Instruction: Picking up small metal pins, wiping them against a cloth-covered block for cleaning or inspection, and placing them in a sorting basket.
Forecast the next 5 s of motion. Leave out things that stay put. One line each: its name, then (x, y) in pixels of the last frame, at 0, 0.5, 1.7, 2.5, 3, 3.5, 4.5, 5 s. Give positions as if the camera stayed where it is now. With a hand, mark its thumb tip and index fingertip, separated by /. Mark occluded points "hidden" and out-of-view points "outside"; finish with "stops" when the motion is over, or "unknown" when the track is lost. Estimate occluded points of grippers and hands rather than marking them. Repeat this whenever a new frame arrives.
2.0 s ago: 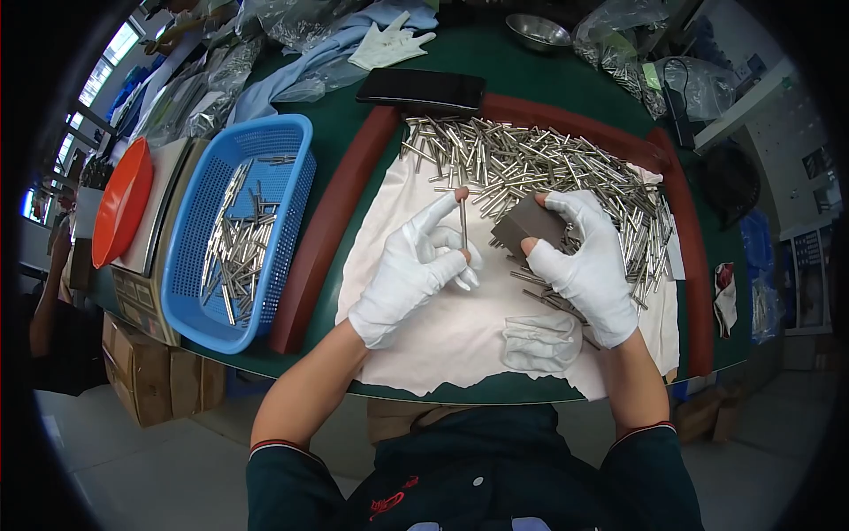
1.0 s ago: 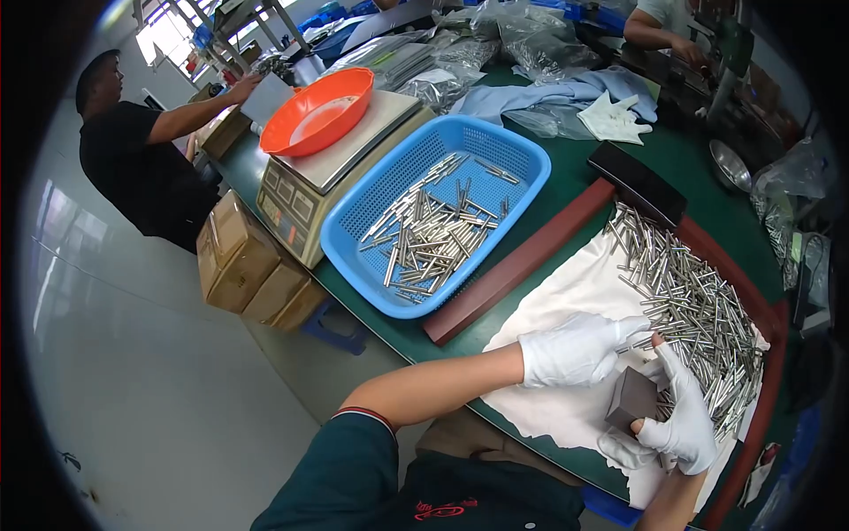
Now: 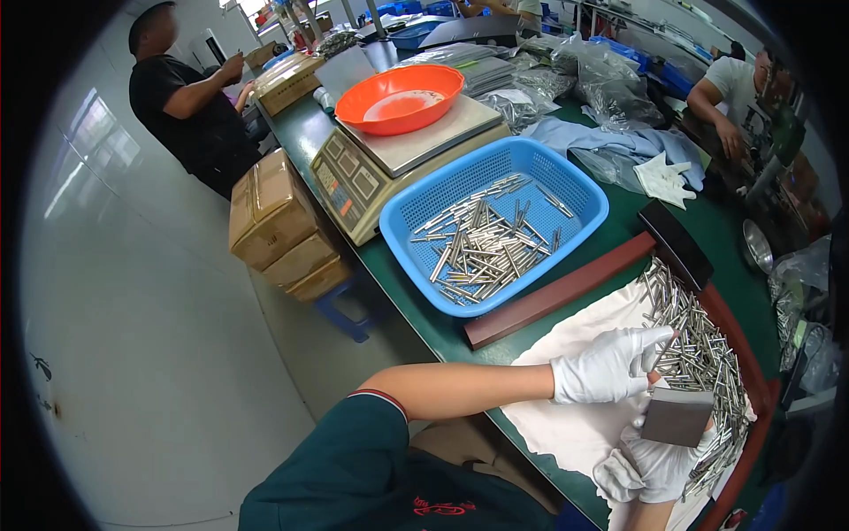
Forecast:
gray sanding block: (678, 417) (679, 418) (674, 442) (726, 420) (730, 430) (740, 411) (661, 396) (655, 400)
small metal pin: (659, 358) (664, 359) (657, 356) (527, 45) (631, 56) (777, 122) (643, 372) (644, 378)
left hand: (641, 381)/(664, 330) (639, 381)/(672, 331) (641, 387)/(662, 333) (537, 58)/(511, 32) (492, 73)/(470, 62) (785, 158)/(772, 116) (624, 395)/(654, 344) (626, 392)/(662, 359)
right hand: (711, 421)/(653, 380) (712, 423)/(661, 384) (712, 452)/(663, 397) (755, 443)/(726, 392) (753, 449)/(730, 408) (767, 419)/(760, 396) (640, 424)/(689, 371) (637, 429)/(673, 380)

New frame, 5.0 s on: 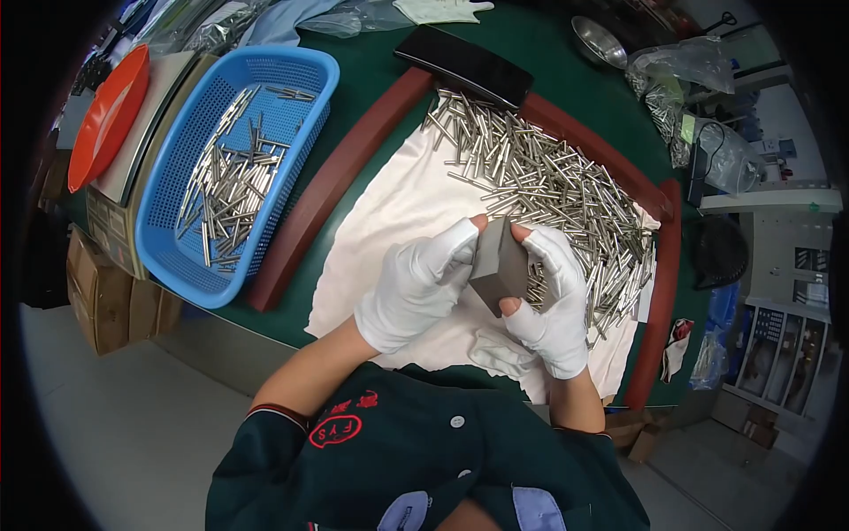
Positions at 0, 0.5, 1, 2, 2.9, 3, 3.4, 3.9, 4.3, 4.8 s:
gray sanding block: (499, 265) (506, 262) (509, 259) (508, 273) (530, 254) (525, 257) (504, 267) (513, 257) (524, 254) (511, 260)
small metal pin: (473, 242) (477, 251) (480, 259) hidden (479, 250) (477, 248) (478, 242) (481, 256) (477, 249) (482, 255)
left hand: (459, 264)/(482, 218) (464, 275)/(489, 227) (465, 280)/(481, 227) (463, 282)/(494, 230) (470, 288)/(475, 214) (470, 286)/(470, 210) (462, 278)/(472, 216) (464, 284)/(485, 221) (472, 288)/(472, 210) (467, 282)/(485, 223)
right hand: (490, 306)/(513, 233) (494, 305)/(514, 236) (501, 293)/(522, 229) (504, 307)/(517, 241) (522, 275)/(542, 229) unknown

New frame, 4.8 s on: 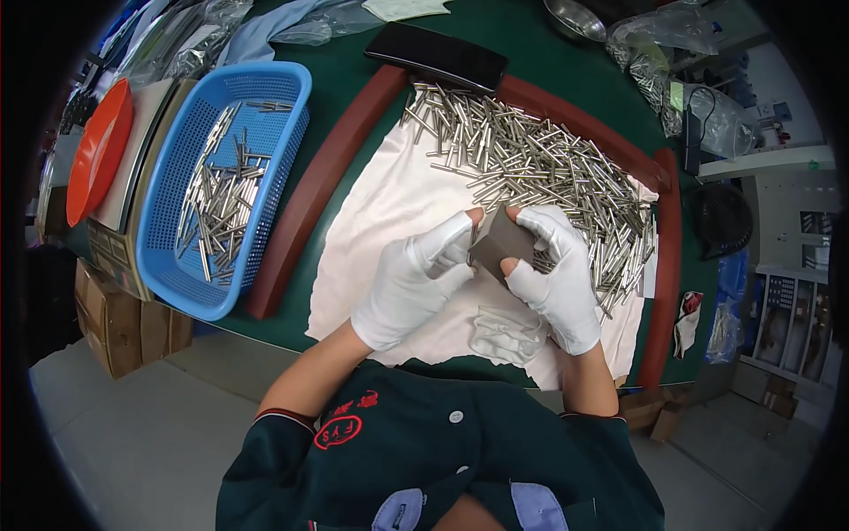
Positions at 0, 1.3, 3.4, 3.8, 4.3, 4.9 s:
gray sanding block: (501, 246) (516, 240) (571, 211) stops
small metal pin: (472, 243) (466, 235) (456, 221) (462, 238) (468, 260) hidden
crumpled white rag: (508, 336) (508, 336) (495, 339) (492, 289) (546, 247) (487, 266)
left hand: (460, 272)/(471, 210) (460, 271)/(459, 199) (460, 257)/(450, 188) (469, 278)/(477, 213) (464, 299)/(465, 220) (467, 295)/(466, 219)
right hand: (499, 270)/(509, 219) (509, 259)/(522, 212) (505, 362)/(506, 323) (471, 274)/(480, 263) (545, 212)/(523, 211) (474, 252)/(461, 246)

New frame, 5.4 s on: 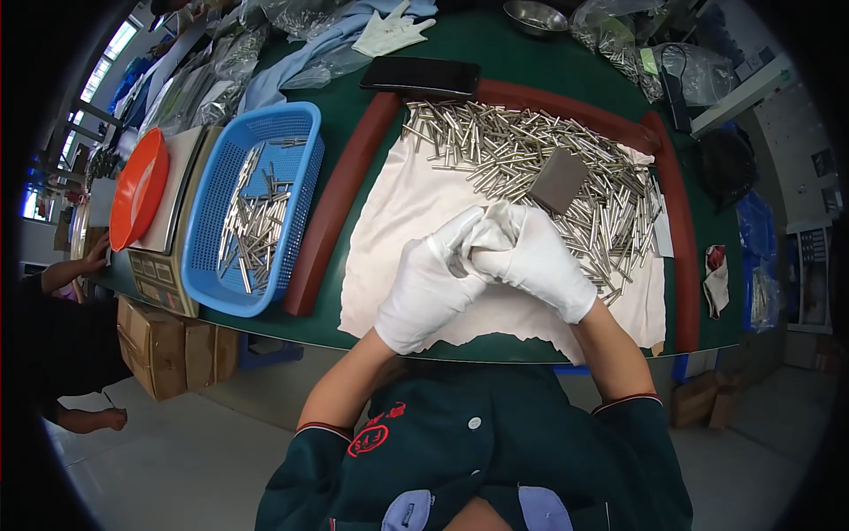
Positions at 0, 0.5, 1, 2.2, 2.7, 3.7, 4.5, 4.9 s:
crumpled white rag: (491, 234) (519, 221) (504, 227) (536, 215) (503, 241) (539, 212) (512, 253) (512, 259)
left hand: (488, 265)/(488, 206) (478, 255)/(479, 211) (480, 260)/(475, 207) (461, 251)/(454, 204) (468, 246)/(477, 209) (474, 271)/(466, 204) (248, 239)/(234, 199) (250, 254)/(241, 222)
right hand: (473, 249)/(470, 243) (514, 205)/(501, 198) (487, 231)/(480, 229) (514, 213)/(502, 206) (491, 240)/(475, 236) (519, 216)/(499, 200) (505, 265)/(491, 221) (500, 257)/(494, 229)

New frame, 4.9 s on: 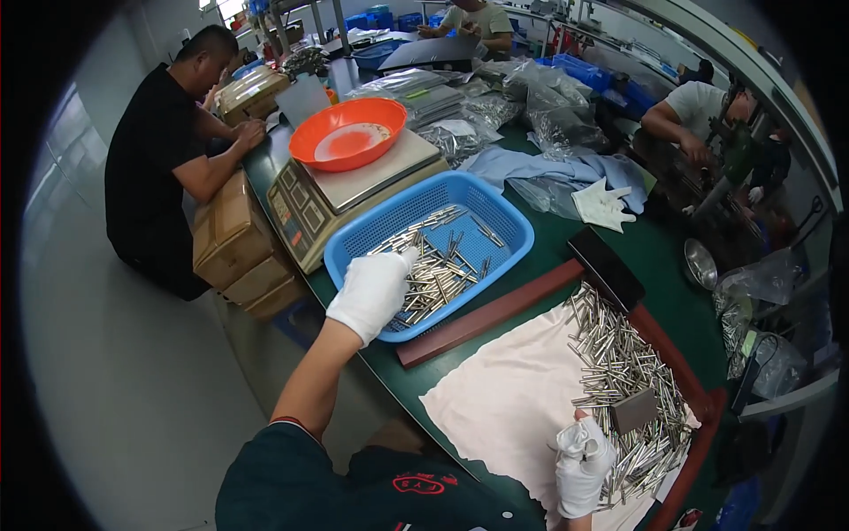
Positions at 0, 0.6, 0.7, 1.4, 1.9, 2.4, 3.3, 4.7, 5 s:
crumpled white rag: (573, 441) (553, 447) (551, 449) stops
left hand: (402, 285)/(415, 256) (597, 419)/(619, 376) (605, 415)/(627, 373) (600, 381)/(620, 335) (592, 353)/(594, 284) (517, 267)/(592, 263) (566, 324)/(604, 335) (558, 319)/(594, 338) (560, 321)/(593, 338)
right hand: (567, 434)/(576, 414) (548, 467)/(568, 444) (557, 470)/(576, 448) (553, 427)/(578, 414) (523, 399)/(535, 406) (525, 384)/(528, 388) (671, 415)/(678, 416) (664, 428)/(676, 429) (661, 431)/(674, 429)

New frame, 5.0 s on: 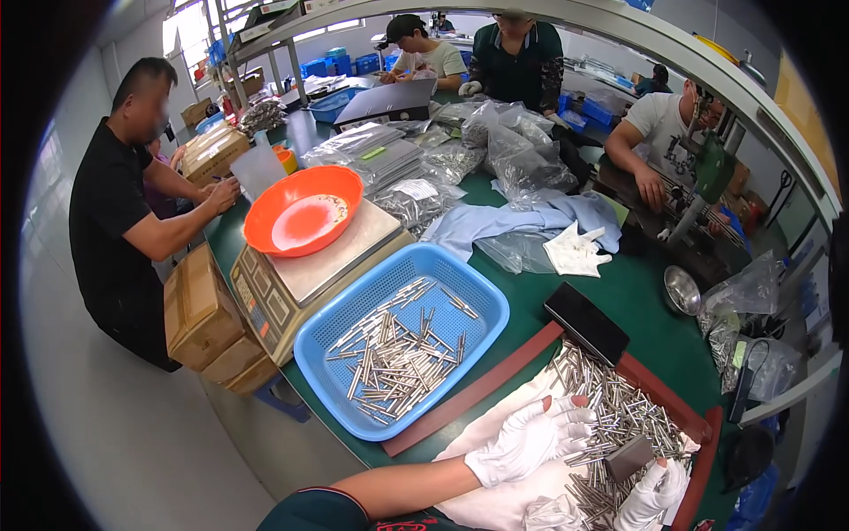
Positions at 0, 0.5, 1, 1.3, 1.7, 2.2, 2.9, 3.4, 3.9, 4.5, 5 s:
gray sanding block: (629, 458) (623, 459) (629, 457) (632, 464) (643, 434) (681, 451) (674, 454) (669, 448) (662, 451) stops
small metal pin: hidden hidden hidden hidden hidden hidden hidden (556, 371) (567, 389) (558, 400) (555, 402)
left hand: (544, 398)/(580, 403) (546, 398)/(579, 401) (548, 396)/(581, 399) (548, 399)/(582, 404) (533, 380)/(570, 386) (556, 428)/(562, 424) (544, 403)/(550, 399) (536, 412)/(539, 404) (560, 409)/(573, 371) (558, 420)/(560, 384) (556, 420)/(556, 379)
right hand: (660, 466)/(673, 463) (592, 474)/(641, 430) (613, 484)/(653, 436) (619, 484)/(660, 442) (621, 456)/(678, 417) (646, 460)/(710, 453) (641, 465)/(706, 453) (635, 460)/(699, 446) (637, 467)/(692, 448) stops

